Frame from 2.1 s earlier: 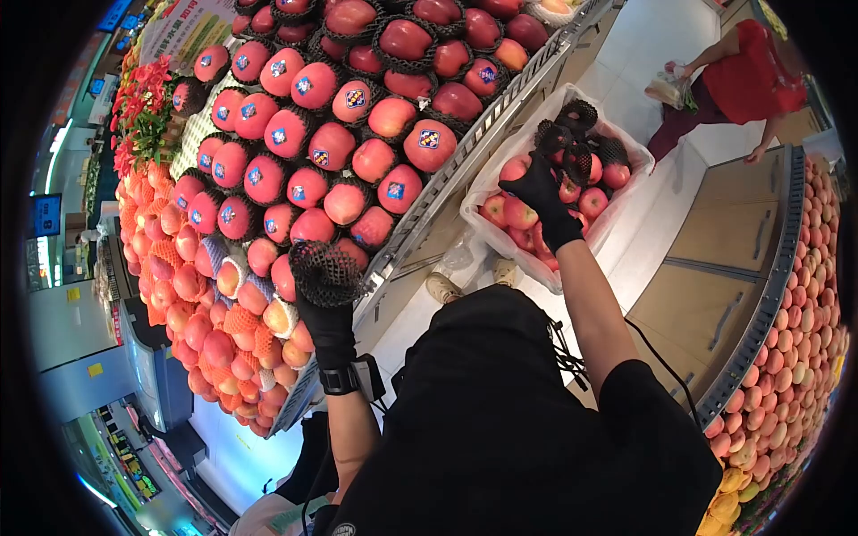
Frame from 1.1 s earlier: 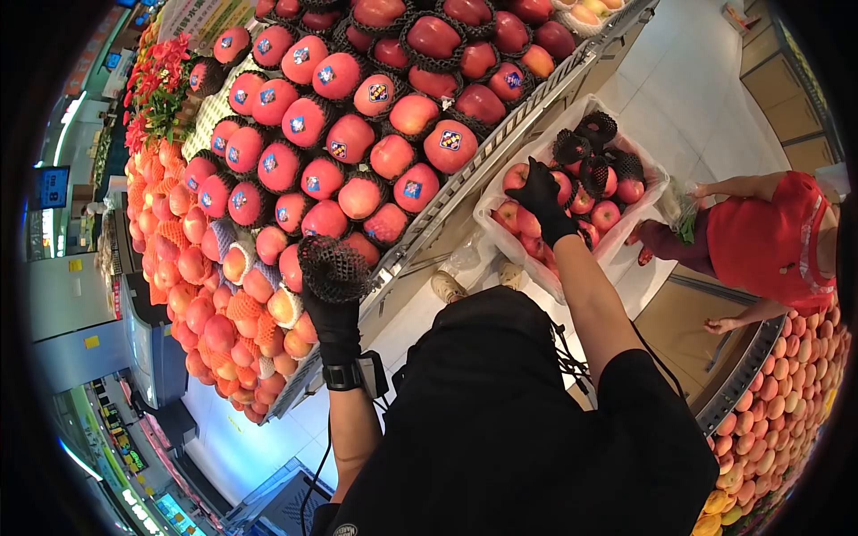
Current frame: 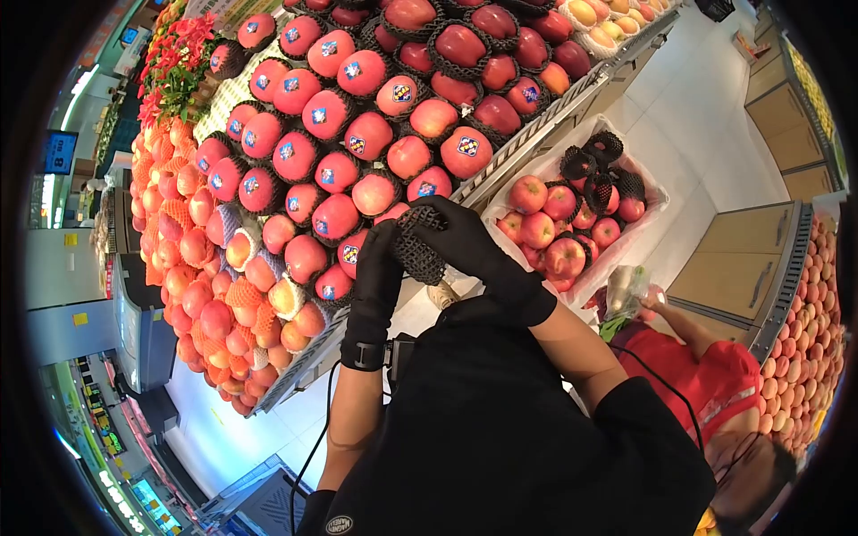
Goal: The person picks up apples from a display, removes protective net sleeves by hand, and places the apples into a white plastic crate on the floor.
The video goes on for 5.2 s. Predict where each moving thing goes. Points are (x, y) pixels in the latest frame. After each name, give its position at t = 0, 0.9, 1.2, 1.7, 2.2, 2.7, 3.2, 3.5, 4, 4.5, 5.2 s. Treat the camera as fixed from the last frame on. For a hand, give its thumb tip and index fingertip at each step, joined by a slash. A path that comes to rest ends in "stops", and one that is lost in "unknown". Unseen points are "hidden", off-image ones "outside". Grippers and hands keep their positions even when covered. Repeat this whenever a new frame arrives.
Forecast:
black foam net sleeve: (421, 244) (600, 189) (598, 188) hidden hidden hidden hidden hidden hidden hidden hidden
left hand: (385, 232)/(398, 221) (327, 248)/(344, 234) (324, 247)/(342, 231) (314, 251)/(326, 236) (302, 256)/(311, 239) (276, 255)/(287, 247) (260, 260)/(268, 251) (256, 257)/(263, 249) (250, 261)/(255, 251) (246, 265)/(252, 252) (235, 281)/(240, 271)
right hand: (416, 230)/(417, 204) (594, 184)/(602, 176) (599, 177)/(611, 170) (565, 176)/(565, 171) (495, 180)/(499, 179) (456, 180)/(459, 174) (416, 187)/(415, 181) (400, 185)/(410, 192) (358, 143)/(358, 140) (372, 117)/(378, 113) (276, 57)/(261, 33)

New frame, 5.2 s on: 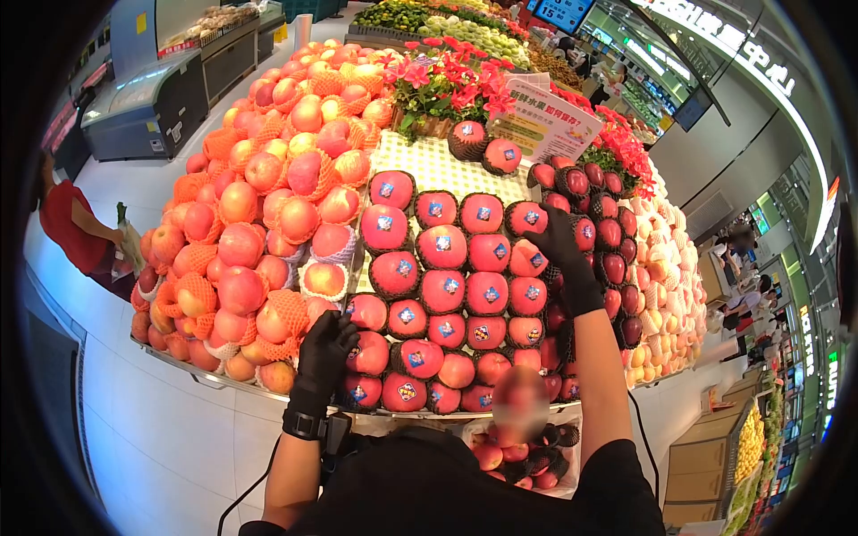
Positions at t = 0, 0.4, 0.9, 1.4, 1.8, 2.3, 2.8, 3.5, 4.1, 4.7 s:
large red apple with sticker: (503, 155) (503, 155) (499, 154) (498, 153) (500, 152) (516, 149) (539, 173) (483, 286) (452, 303) (445, 302)
black foam net sleeve: (497, 169) (497, 169) (492, 166) (493, 164) (492, 161) (504, 155) (520, 172) (462, 279) (424, 296) (416, 291)
left hand: (323, 316)/(335, 315) (316, 307)/(327, 302) (316, 287)/(327, 283) (304, 286)/(317, 280) (296, 288)/(308, 284) (295, 291)/(305, 286) (303, 296)/(315, 287) (406, 300)/(421, 287) (423, 299)/(445, 289) (428, 319)/(433, 302)
right hand: (528, 235)/(540, 205) (515, 191)/(523, 159) (494, 165)/(508, 134) (480, 167)/(506, 137) (482, 158)/(507, 143) (498, 151)/(527, 140) (519, 178)/(547, 162) (460, 310)/(504, 263) (462, 334)/(498, 283) (443, 341)/(479, 290)

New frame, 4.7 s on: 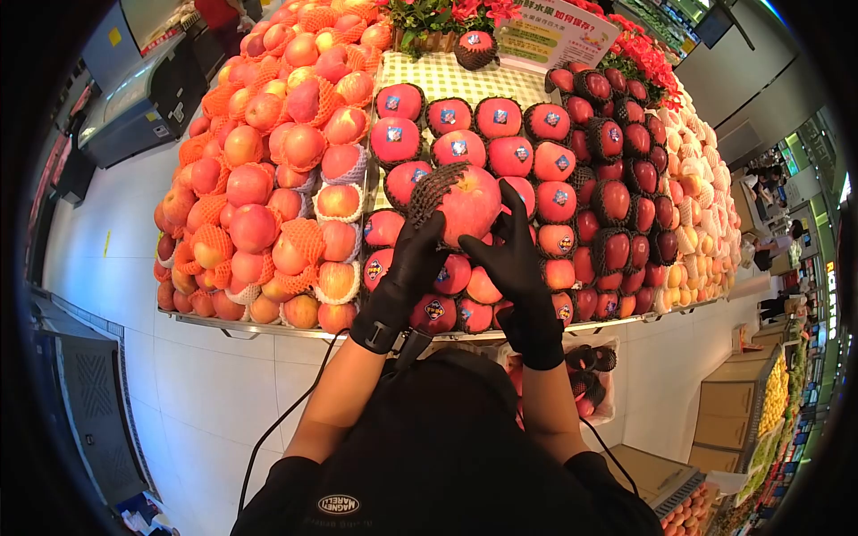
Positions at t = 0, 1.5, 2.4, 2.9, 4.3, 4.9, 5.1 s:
large red apple with sticker: (464, 205) (449, 213) (423, 217) (435, 201) (526, 207) (461, 210) (450, 217)
black foam net sleeve: (430, 196) (412, 195) (394, 246) (397, 199) (401, 218) (424, 239) (416, 251)
left hand: (444, 220)/(448, 203) (434, 229)/(430, 198) (431, 252)/(413, 209) (383, 207)/(406, 192) (384, 216)/(405, 205) (415, 213)/(439, 205) (422, 221)/(435, 206)
right hand: (462, 243)/(498, 186) (431, 246)/(478, 187) (428, 261)/(467, 180) (422, 236)/(466, 184) (533, 228)/(529, 187) (457, 241)/(497, 174) (445, 251)/(493, 172)

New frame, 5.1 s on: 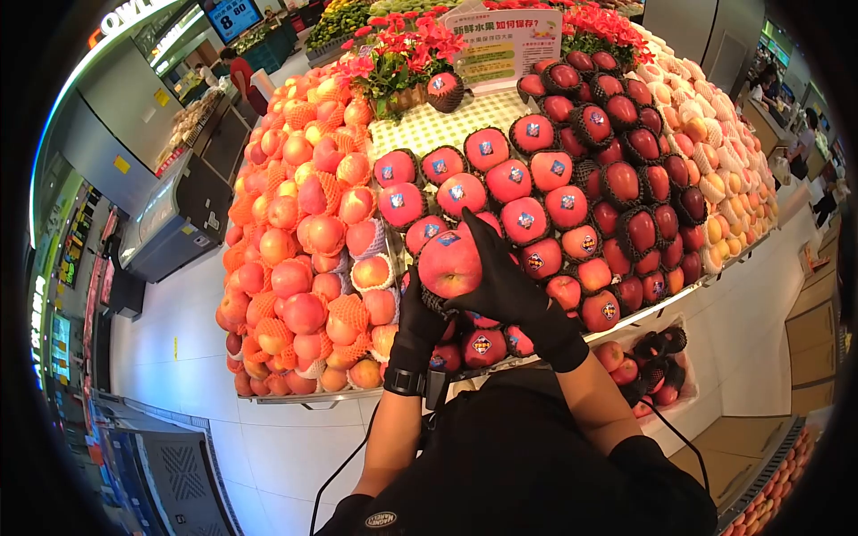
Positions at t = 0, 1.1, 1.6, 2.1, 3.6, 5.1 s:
large red apple with sticker: (450, 264) (433, 260) (472, 249) (528, 281) (687, 414) (679, 343)
black foam net sleeve: (436, 300) (421, 302) (398, 299) (405, 295) (591, 334) (595, 367)
left hand: (431, 274)/(442, 255) (407, 274)/(432, 272) (373, 287)/(400, 276) (377, 283)/(406, 274) (590, 357)/(600, 319) (599, 374)/(597, 345)
right hand: (449, 295)/(465, 215) (432, 272)/(438, 226) (465, 283)/(488, 222) (501, 305)/(542, 269) (693, 413)/(691, 406) (669, 345)/(686, 340)

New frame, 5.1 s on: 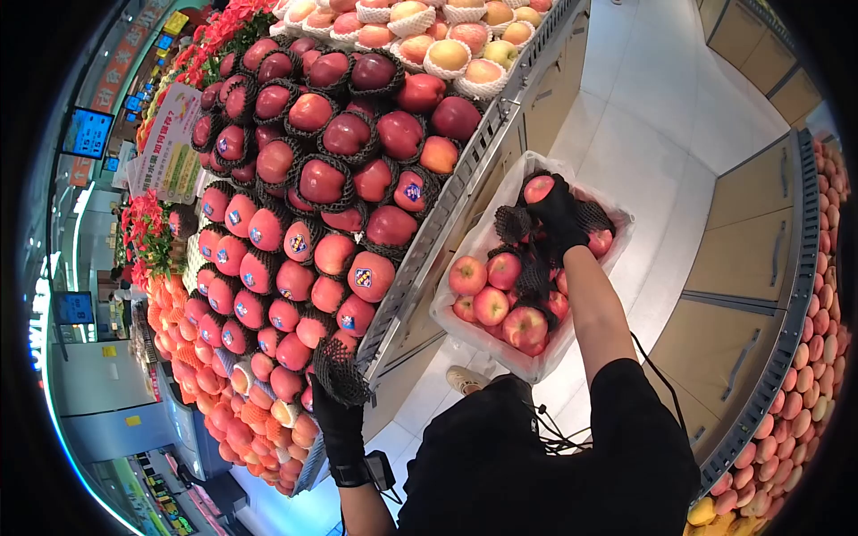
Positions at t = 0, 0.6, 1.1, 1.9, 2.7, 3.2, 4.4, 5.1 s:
black foam net sleeve: (341, 371) (343, 370) (332, 378) (390, 385) (512, 257) hidden hidden hidden
left hand: (348, 376)/(329, 348) (341, 375)/(332, 349) (344, 381)/(323, 353) (377, 377)/(388, 365) (286, 389)/(299, 380) (273, 403)/(282, 392) (246, 420)/(252, 410) (246, 416)/(250, 406)
right hand: (528, 206)/(552, 179) (529, 196)/(549, 178) (550, 201)/(550, 204) (391, 367)/(391, 352) (514, 241)/(522, 232) (444, 272)/(446, 271) (345, 309)/(341, 310) (291, 298)/(290, 298)

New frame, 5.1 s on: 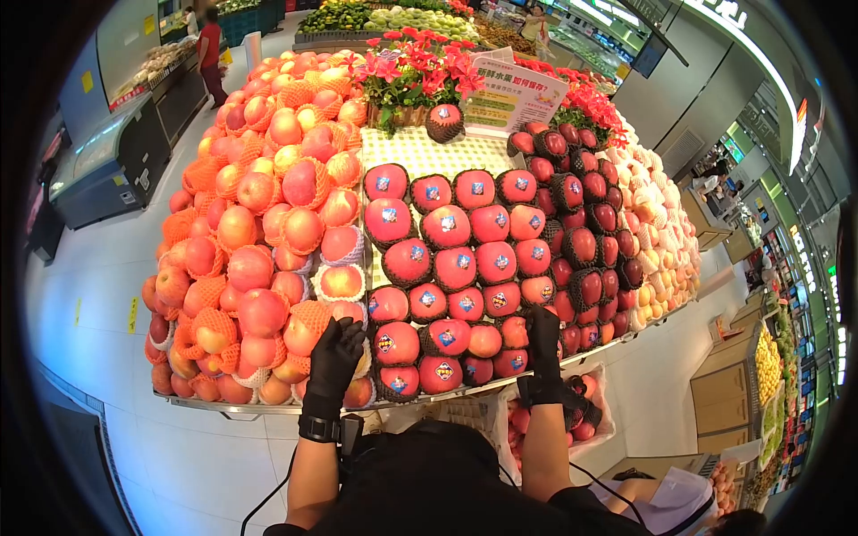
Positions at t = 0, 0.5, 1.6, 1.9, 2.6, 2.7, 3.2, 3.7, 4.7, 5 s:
stickered red apple in black net: (445, 122) (445, 122) (445, 122) (445, 122) (445, 125) (445, 126) (445, 128) (461, 129) (472, 249) (450, 289)
left hand: (328, 323)/(346, 320) (342, 316)/(356, 311) (345, 295)/(362, 292) (346, 295)/(362, 292) (345, 292)/(357, 290) (347, 292)/(359, 291) (347, 302)/(361, 301) (347, 317)/(362, 313) (397, 300)/(399, 281) (425, 287)/(434, 273)
right hand: (530, 317)/(531, 317) (534, 254)/(534, 266) (484, 156)/(480, 124) (463, 142)/(457, 109) (457, 125)/(446, 106) (458, 125)/(445, 107) (456, 137)/(447, 109) (465, 143)/(469, 109) (480, 279)/(485, 218) (467, 310)/(458, 259)

